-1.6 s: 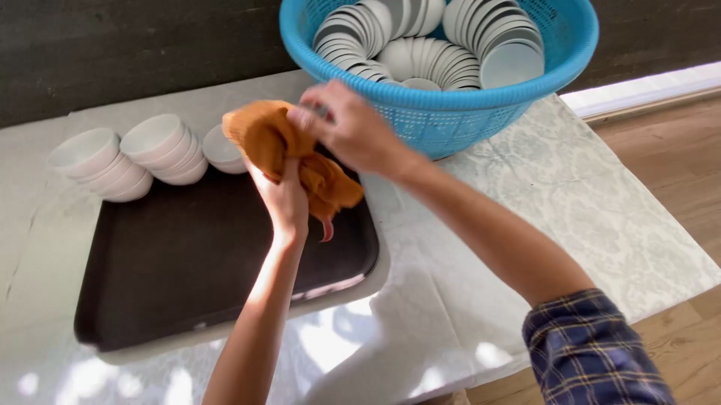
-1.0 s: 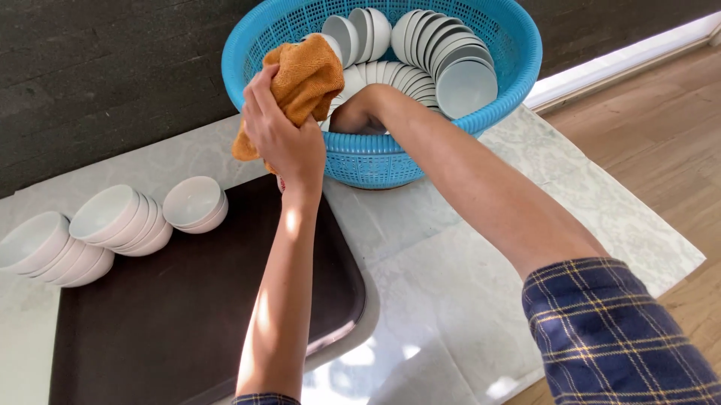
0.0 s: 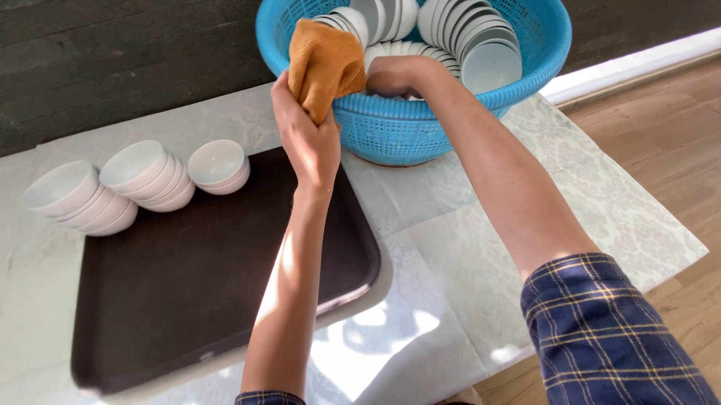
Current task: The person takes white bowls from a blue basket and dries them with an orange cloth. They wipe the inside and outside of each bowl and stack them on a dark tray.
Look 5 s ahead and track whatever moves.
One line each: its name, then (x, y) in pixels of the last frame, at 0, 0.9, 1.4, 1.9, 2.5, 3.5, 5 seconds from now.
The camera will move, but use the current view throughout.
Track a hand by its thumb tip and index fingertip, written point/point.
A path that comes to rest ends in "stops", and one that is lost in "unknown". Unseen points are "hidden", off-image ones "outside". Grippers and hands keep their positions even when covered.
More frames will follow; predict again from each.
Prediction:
orange cloth: (326, 65) (296, 299) (296, 299) (327, 250) (310, 328) (316, 312) (328, 347)
white bowl: hidden (279, 255) (230, 298) (296, 300) (275, 295) (286, 293) (298, 317)
left hand: (315, 101)/(293, 70) (252, 268)/(251, 226) (176, 287)/(240, 260) (253, 267)/(299, 265) (243, 271)/(283, 257) (270, 271)/(268, 245) (307, 293)/(291, 259)
right hand: (372, 92)/(377, 89) (283, 266)/(297, 255) (300, 287)/(298, 251) (322, 268)/(322, 246) (325, 270)/(321, 266) (307, 273)/(316, 253) (325, 307)/(320, 299)

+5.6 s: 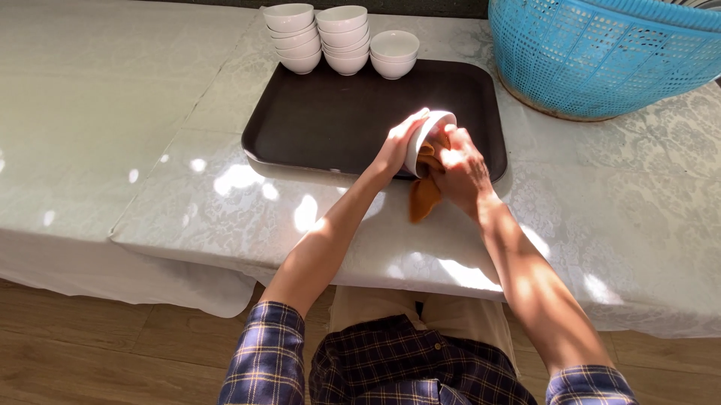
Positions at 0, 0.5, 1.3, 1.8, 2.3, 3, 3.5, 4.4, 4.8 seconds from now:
orange cloth: (425, 180) (430, 190) (420, 199) (427, 198) (459, 206) (437, 198) (457, 200) (451, 165) (447, 194)
white bowl: (428, 139) (435, 145) (436, 144) (438, 138) (438, 138) (441, 141) (448, 142) (440, 139) (441, 140)
left hand: (425, 124)/(435, 117) (433, 126)/(442, 126) (433, 122)/(439, 119) (430, 122)/(437, 113) (436, 124)/(437, 112) (433, 122)/(443, 124) (435, 128)/(446, 120) (427, 118)/(442, 113) (438, 132)/(441, 122)
right hand: (427, 161)/(432, 145) (431, 173)/(436, 160) (431, 170)/(436, 155) (433, 160)/(442, 150) (439, 159)/(432, 153) (449, 145)/(451, 142) (449, 159)/(441, 155) (439, 147)/(452, 132) (436, 160)/(446, 151)

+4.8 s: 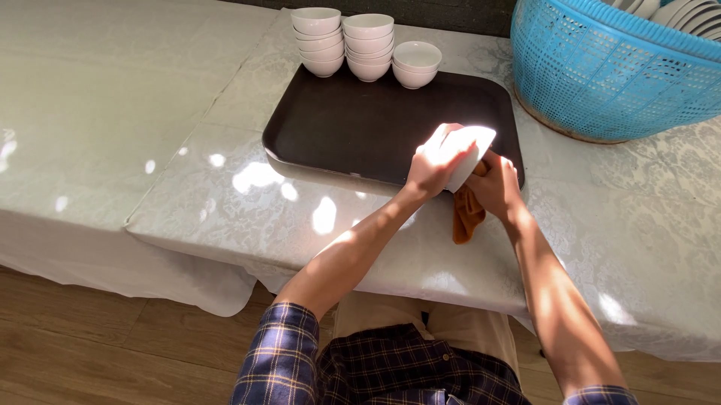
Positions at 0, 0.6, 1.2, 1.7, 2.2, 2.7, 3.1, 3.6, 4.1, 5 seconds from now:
orange cloth: (467, 208) (458, 217) (485, 207) (486, 169) (465, 162) (459, 160) (453, 164) (469, 168) (480, 164) (466, 156)
white bowl: (469, 154) (477, 157) (474, 156) (447, 142) (440, 137) (440, 135) (436, 130) (445, 152) (453, 138) (442, 147)
left hand: (468, 147)/(469, 137) (486, 179)/(475, 129) (447, 134)/(456, 123) (438, 123)/(432, 124) (454, 131)/(436, 119) (449, 128)/(439, 120) (438, 122)/(432, 116) (455, 156)/(454, 149) (438, 118)/(441, 116) (433, 131)/(441, 160)
right hand: (459, 174)/(469, 166) (490, 167)/(473, 164) (501, 148)/(489, 141) (491, 142)/(496, 142) (463, 162)/(470, 140) (456, 166)/(463, 144) (450, 171)/(454, 151) (475, 161)/(494, 124) (495, 148)/(507, 122) (441, 183)/(477, 128)

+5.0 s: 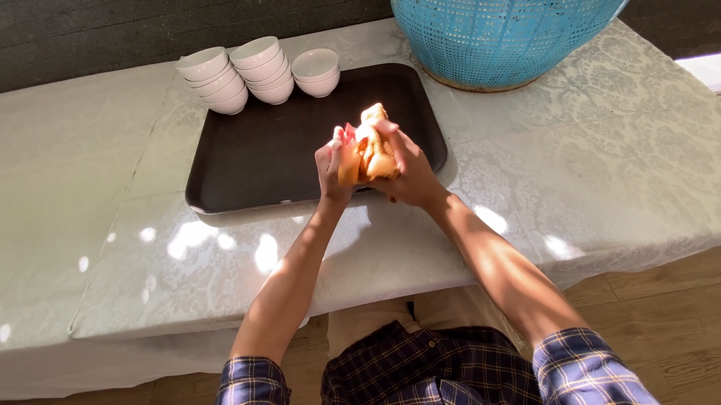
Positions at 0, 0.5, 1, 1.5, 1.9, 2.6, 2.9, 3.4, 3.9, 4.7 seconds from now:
orange cloth: (372, 152) (382, 158) (357, 156) (380, 150) (416, 150) (398, 154) (399, 141) (395, 180) (408, 151) (450, 123)
white bowl: (353, 149) (346, 143) (340, 125) (366, 154) (369, 150) (357, 140) (359, 146) (371, 155) (382, 148) (385, 150)
left hand: (338, 136)/(357, 160) (301, 122)/(332, 138) (330, 123)/(340, 125) (366, 160)/(360, 172) (340, 136)/(350, 141) (331, 112)/(355, 125) (328, 114)/(363, 134) (371, 134)/(364, 125) (400, 168)/(376, 125) (365, 134)/(367, 132)
right hand: (359, 185)/(370, 123) (368, 148)/(368, 135) (361, 180)/(369, 132) (368, 182)/(378, 121) (401, 154)/(395, 133) (376, 158)/(378, 147) (388, 141)/(390, 130) (381, 180)/(381, 187) (409, 124)/(389, 126) (455, 96)/(461, 98)

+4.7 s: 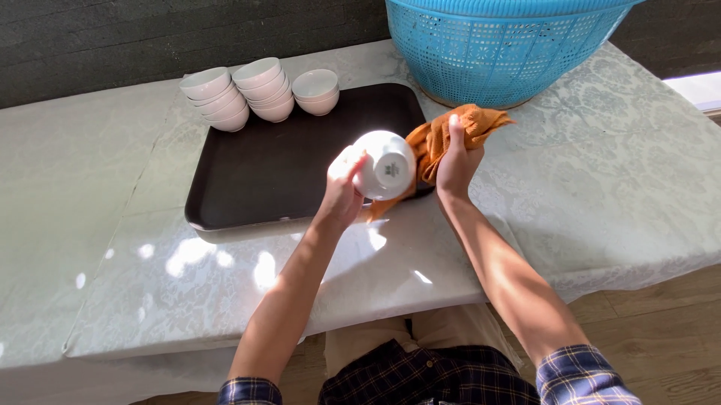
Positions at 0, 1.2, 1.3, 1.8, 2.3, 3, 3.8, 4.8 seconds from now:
orange cloth: (445, 141) (407, 145) (390, 156) (367, 165) (412, 161) (398, 173) (381, 174) (387, 178)
white bowl: (382, 165) (371, 155) (364, 154) (372, 153) (379, 152) (370, 157) (353, 161) (357, 173)
left hand: (363, 150)/(365, 148) (393, 184)/(396, 167) (388, 174)/(386, 157) (354, 154)/(359, 143) (394, 188)/(396, 175) (391, 195)/(350, 124) (360, 170)/(353, 137) (363, 173)/(363, 142)
right hand: (450, 115)/(456, 116) (400, 144)/(395, 136) (380, 160)/(385, 139) (348, 199)/(353, 157) (406, 146)/(389, 146) (376, 170)/(378, 163) (383, 175)/(371, 167) (373, 172)/(376, 164)

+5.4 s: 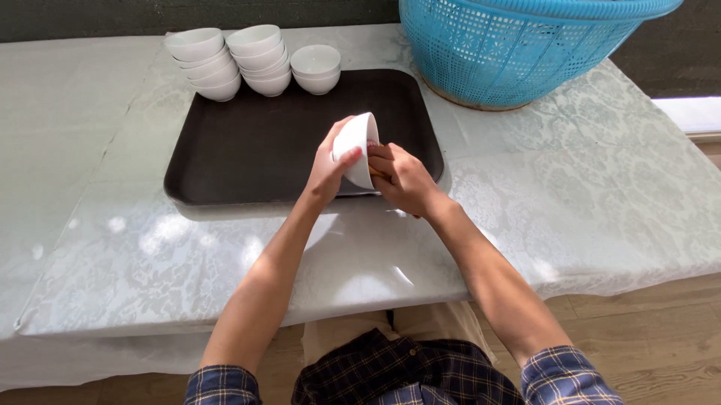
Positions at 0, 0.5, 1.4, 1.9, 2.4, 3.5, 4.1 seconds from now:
orange cloth: (377, 172) (399, 163) (374, 187) (404, 171) (388, 204) (372, 157) (385, 149)
white bowl: (356, 150) (365, 151) (359, 152) (377, 141) (388, 153) (365, 121) (427, 167)
left hand: (360, 147)/(354, 116) (377, 152)/(364, 118) (365, 140)/(362, 119) (395, 176)/(358, 108) (361, 139)/(364, 130) (372, 150)/(368, 125) (429, 209)/(445, 193)
right hand: (372, 177)/(371, 178) (394, 146)/(398, 128) (373, 172)/(369, 167) (419, 118)/(396, 121) (401, 123)/(392, 139) (368, 161)/(361, 130) (427, 119)/(409, 130)

